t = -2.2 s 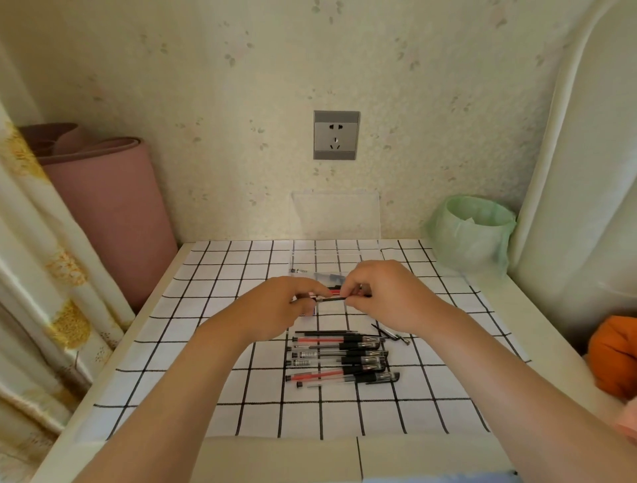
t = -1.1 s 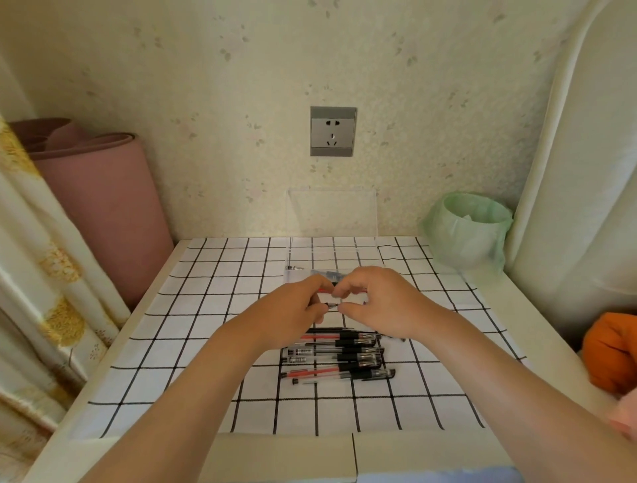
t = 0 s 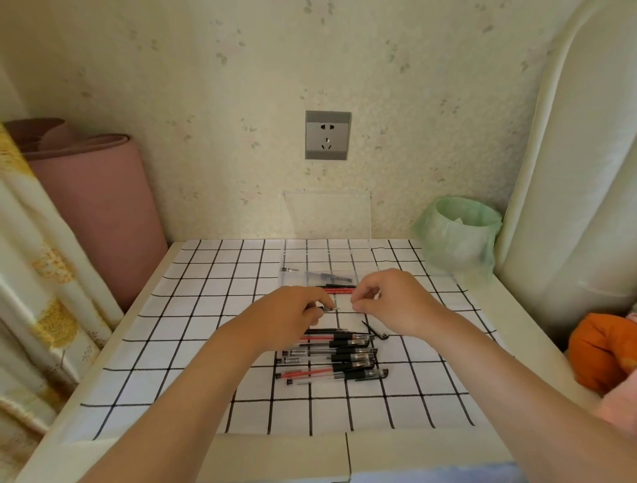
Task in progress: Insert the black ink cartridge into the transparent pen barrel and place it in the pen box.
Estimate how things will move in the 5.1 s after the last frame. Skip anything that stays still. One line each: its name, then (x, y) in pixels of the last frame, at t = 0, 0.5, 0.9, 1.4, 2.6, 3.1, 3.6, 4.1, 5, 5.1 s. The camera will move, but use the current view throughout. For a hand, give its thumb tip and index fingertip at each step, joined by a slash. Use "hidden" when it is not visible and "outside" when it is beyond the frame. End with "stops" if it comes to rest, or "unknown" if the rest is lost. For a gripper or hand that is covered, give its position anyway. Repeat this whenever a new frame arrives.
clear pen with black ink: (317, 305) (307, 297) stops
metal pen tip: (353, 302) (329, 297) (330, 296) (327, 298) (325, 298) (325, 300) (327, 302) (325, 300) hidden hidden
clear pen cap with black clip: (376, 332) (376, 332) (376, 332) (376, 332) (376, 332) (376, 332) (376, 332) (376, 332) (336, 300) (335, 296)
left hand: (322, 305)/(334, 304) (313, 298)/(327, 297) (312, 296)/(326, 294) (313, 297)/(328, 295) (324, 300)/(328, 300) (323, 303)/(324, 297) (326, 304)/(325, 300) (319, 298)/(319, 295) (320, 302)/(325, 302) (319, 298)/(327, 299)
right hand: (353, 303)/(351, 304) (334, 298)/(330, 289) (336, 299)/(329, 293) (333, 299)/(328, 294) (327, 292)/(332, 307) (324, 302)/(327, 301) (330, 298)/(330, 312) (368, 324)/(377, 326) (329, 305)/(327, 296) (327, 299)/(324, 287)

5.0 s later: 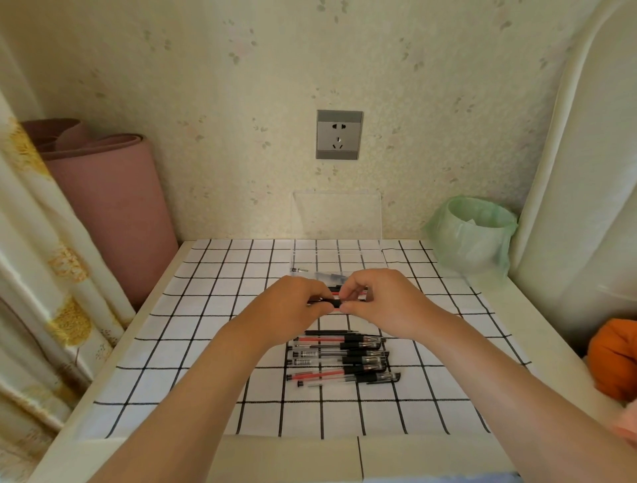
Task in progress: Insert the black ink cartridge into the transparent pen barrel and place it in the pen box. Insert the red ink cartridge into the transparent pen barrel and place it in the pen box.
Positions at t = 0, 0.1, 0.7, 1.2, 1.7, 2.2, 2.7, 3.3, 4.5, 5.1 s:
clear pen with black ink: (320, 301) (321, 298) (322, 306) (329, 268) (318, 268) stops
clear pen cap with black clip: (348, 302) (346, 298) (342, 312) (359, 271) hidden hidden hidden hidden hidden hidden
clear pen with red ink: (336, 340) (336, 340) (336, 340) (336, 340) (336, 340) (336, 340) (336, 340) (340, 338) (327, 323) (324, 319)
left hand: (332, 303)/(336, 303) (330, 299)/(338, 301) (332, 310)/(344, 306) (300, 284)/(293, 247) (298, 293)/(293, 279) (301, 293)/(292, 272) (319, 322)/(329, 319) (328, 335)/(334, 335) (337, 326)/(334, 331) (333, 324)/(329, 326)
right hand: (340, 306)/(339, 297) (338, 300)/(335, 288) (340, 311)/(339, 324) (355, 268)/(349, 269) (341, 263)/(347, 280) (335, 276)/(330, 264) (360, 324)/(352, 325) (364, 331)/(361, 325) (345, 326)/(352, 341) (335, 319)/(334, 322)

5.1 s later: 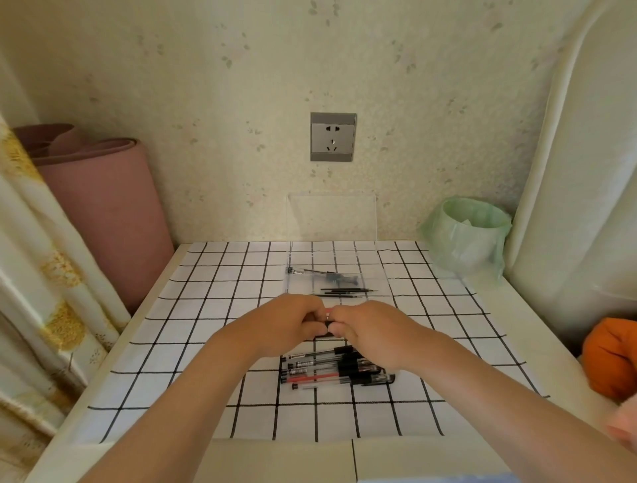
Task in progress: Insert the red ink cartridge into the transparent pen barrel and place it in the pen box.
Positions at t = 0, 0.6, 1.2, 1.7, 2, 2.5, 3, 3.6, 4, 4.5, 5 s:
clear pen with red ink: (318, 321) (308, 325) (313, 313) (307, 305) (307, 307) (310, 323) (253, 316) (298, 311) (303, 324) (304, 327) (294, 297)
metal pen tip: hidden (332, 327) (337, 316) (328, 308) (327, 310) hidden hidden hidden hidden hidden (367, 331)
red ink cartridge: hidden hidden hidden hidden hidden hidden (327, 318) (330, 320) (315, 344) stops
left hand: (327, 326)/(323, 328) (313, 328)/(313, 325) (318, 316)/(319, 318) (312, 307)/(312, 312) (312, 310)/(313, 315) (312, 318)/(312, 333) (270, 328)/(259, 320) (310, 320)/(311, 319) (310, 334)/(309, 332) (312, 338)/(313, 333) (297, 297)/(301, 287)
right hand: (329, 321)/(328, 323) (390, 337)/(363, 330) (341, 314)/(335, 316) (327, 307)/(326, 307) (322, 308)/(322, 305) (324, 327)/(327, 324) (353, 319)/(359, 320) (337, 321)/(339, 316) (361, 317)/(361, 315) (357, 324)/(357, 320) (349, 286)/(341, 288)

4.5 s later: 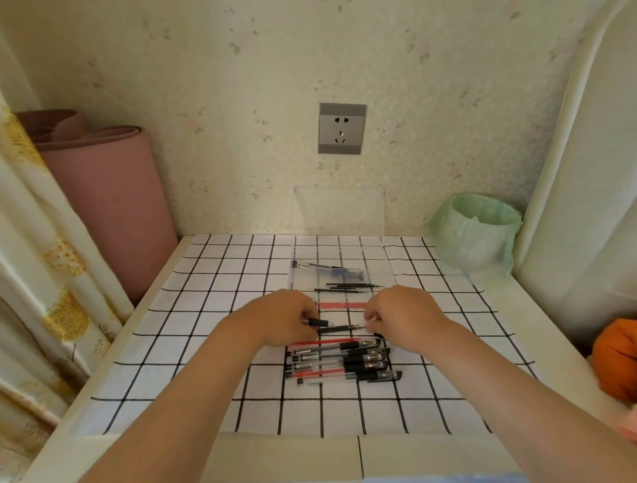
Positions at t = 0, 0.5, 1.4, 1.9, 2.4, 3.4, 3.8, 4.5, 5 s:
clear pen with red ink: (310, 322) (299, 292) (301, 286) (272, 279) (285, 289) (296, 301) (306, 305) (316, 284) (315, 300)
metal pen tip: hidden (374, 327) (374, 327) (374, 327) (374, 327) (374, 327) (374, 327) (372, 325) (358, 308)
red ink cartridge: (341, 305) (341, 305) (331, 293) (326, 277) (333, 287) (333, 298) (336, 300) (331, 274) hidden
left hand: (318, 333)/(319, 328) (303, 291)/(307, 282) (302, 285)/(305, 283) (279, 279)/(281, 284) (280, 285)/(304, 291) (300, 300)/(325, 295) (307, 301)/(326, 299) (316, 279)/(335, 273) (317, 298)/(336, 298)
right hand: (364, 320)/(363, 316) (355, 281)/(347, 283) (348, 285)/(348, 291) (344, 278)/(333, 275) (354, 285)/(340, 284) (341, 298)/(329, 296) (343, 302)/(340, 297) (368, 319)/(367, 316) (358, 308)/(355, 307)

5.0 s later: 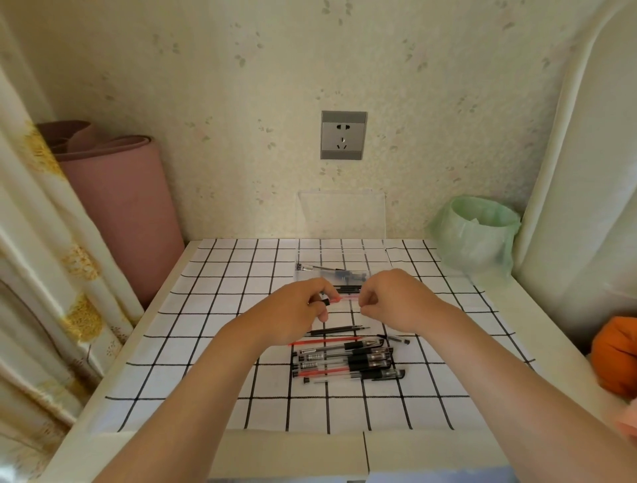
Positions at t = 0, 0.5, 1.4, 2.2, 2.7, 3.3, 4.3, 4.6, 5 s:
clear pen with red ink: (320, 301) (318, 301) (317, 303) (318, 304) (318, 305) (319, 304) (329, 317) (328, 311) (327, 311)
clear pen cap with black clip: (398, 340) (398, 340) (398, 340) (398, 340) (398, 340) (398, 340) (389, 338) (363, 316) (356, 314)
metal pen tip: (361, 309) (342, 298) (332, 303) (332, 306) (333, 307) (337, 308) (348, 318) (348, 313) (345, 313)
left hand: (322, 299)/(341, 299) (321, 300)/(339, 299) (321, 305)/(329, 307) (328, 306)/(335, 308) (328, 309)/(335, 312) (329, 304)/(333, 315) (330, 319)/(339, 319) (330, 311)/(342, 314) (328, 310)/(340, 313)
right hand: (362, 308)/(359, 308) (343, 301)/(341, 296) (331, 308)/(330, 300) (331, 304)/(336, 310) (332, 307)/(335, 311) (337, 310)/(335, 310) (394, 348)/(390, 339) (376, 317)/(369, 315) (365, 313)/(357, 311)

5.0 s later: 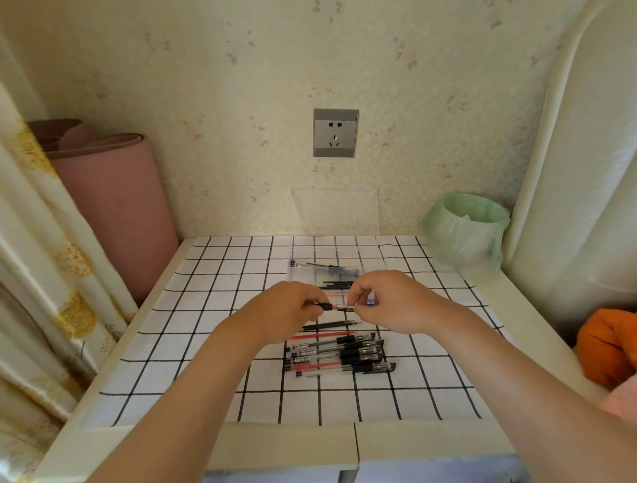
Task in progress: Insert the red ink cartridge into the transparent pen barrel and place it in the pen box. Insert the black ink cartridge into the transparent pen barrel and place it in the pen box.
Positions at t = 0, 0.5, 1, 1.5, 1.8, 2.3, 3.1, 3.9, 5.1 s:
clear pen with red ink: (318, 306) (318, 306) (319, 298) (319, 294) (320, 290) (324, 256) (313, 265) (324, 264) (324, 264)
clear pen cap with black clip: (347, 309) (348, 309) (346, 296) (340, 302) (350, 289) (352, 254) hidden (353, 264) (353, 264)
clear pen with black ink: (329, 342) (329, 342) (329, 342) (329, 342) (329, 342) (329, 342) (329, 342) (335, 341) (317, 315)
left hand: (320, 305)/(332, 308) (320, 306)/(332, 309) (315, 300)/(324, 306) (322, 297)/(336, 292) (315, 290)/(320, 271) (303, 281)/(293, 256) (304, 282)/(300, 262) (323, 339)/(328, 336) (320, 316)/(323, 328)
right hand: (356, 308)/(348, 305) (353, 308)/(344, 306) (343, 294)/(336, 295) (341, 295)/(337, 311) (339, 290)/(330, 293) (350, 251)/(346, 253) (338, 271)/(327, 269) (354, 332)/(351, 329) (329, 315)/(341, 322)

